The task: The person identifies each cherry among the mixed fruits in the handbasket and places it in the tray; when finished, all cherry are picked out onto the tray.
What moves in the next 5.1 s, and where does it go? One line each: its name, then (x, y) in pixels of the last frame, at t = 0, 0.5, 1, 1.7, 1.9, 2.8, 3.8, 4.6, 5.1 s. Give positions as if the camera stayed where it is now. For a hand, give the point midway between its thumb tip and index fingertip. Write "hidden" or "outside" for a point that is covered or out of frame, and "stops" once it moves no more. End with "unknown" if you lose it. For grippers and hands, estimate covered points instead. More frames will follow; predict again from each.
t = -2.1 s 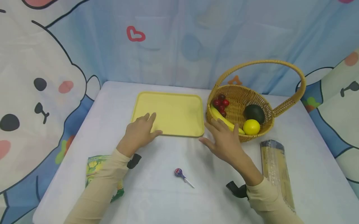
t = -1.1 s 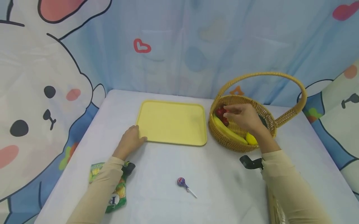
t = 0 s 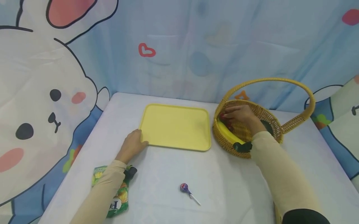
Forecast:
dark red cherry: hidden hidden hidden (214, 122) (198, 126) (155, 120) (153, 120) stops
right hand: (233, 112) (228, 115) (232, 113) (224, 122) (208, 126) (165, 119) (163, 117) (185, 131) (221, 123)

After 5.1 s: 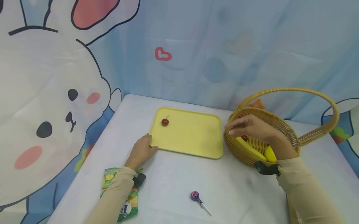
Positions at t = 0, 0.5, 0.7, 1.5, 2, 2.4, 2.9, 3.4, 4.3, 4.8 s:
bright red cherry: (248, 127) (248, 127) (248, 127) (247, 126) (250, 118) (255, 118) (222, 129) (193, 127) (178, 125) (177, 124)
right hand: (236, 130) (258, 109) (259, 113) (254, 124) (256, 118) (260, 117) (228, 128) (200, 126) (185, 125) (185, 125)

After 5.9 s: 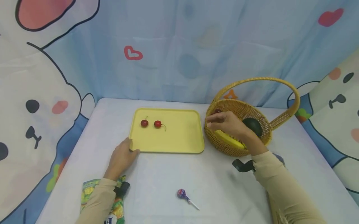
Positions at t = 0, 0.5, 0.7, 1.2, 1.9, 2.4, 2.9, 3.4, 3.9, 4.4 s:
dark maroon cherry: (218, 111) (218, 111) (218, 111) (218, 111) (218, 112) (222, 111) (224, 117) (205, 128) (180, 128) (174, 124)
right hand: (216, 122) (231, 107) (231, 105) (228, 109) (227, 110) (229, 108) (231, 116) (213, 129) (189, 127) (182, 123)

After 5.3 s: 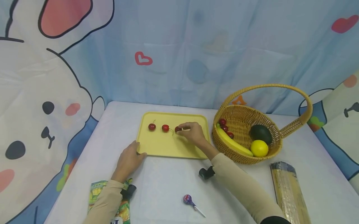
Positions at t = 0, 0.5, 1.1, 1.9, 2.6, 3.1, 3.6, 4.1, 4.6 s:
dark red cherry: (223, 123) (223, 123) (223, 123) (223, 123) (222, 122) (224, 121) (229, 115) (226, 128) (205, 140)
right hand: (188, 129) (205, 135) (233, 122) (235, 114) (230, 121) (233, 118) (235, 115) (233, 128) (213, 140)

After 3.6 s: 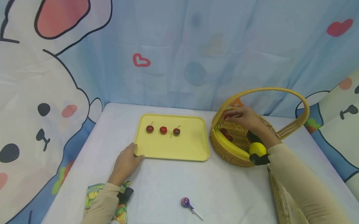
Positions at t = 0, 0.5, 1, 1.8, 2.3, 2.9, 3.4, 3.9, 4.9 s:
dark red cherry: (227, 117) (224, 130) (203, 142) (186, 132) stops
right hand: (233, 117) (231, 130) (211, 142) (194, 130) (195, 130) (201, 138) (219, 149) (237, 130) (230, 130)

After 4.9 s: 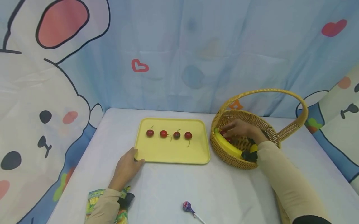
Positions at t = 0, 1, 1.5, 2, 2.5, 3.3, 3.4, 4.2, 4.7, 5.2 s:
dark red cherry: (223, 133) (233, 127) (214, 150) (171, 141) (171, 141) (162, 145) (157, 145) (147, 148) stops
right hand: (230, 131) (241, 127) (231, 145) (222, 144) (196, 140) (170, 144) (166, 144) (159, 146) (188, 146) (227, 131)

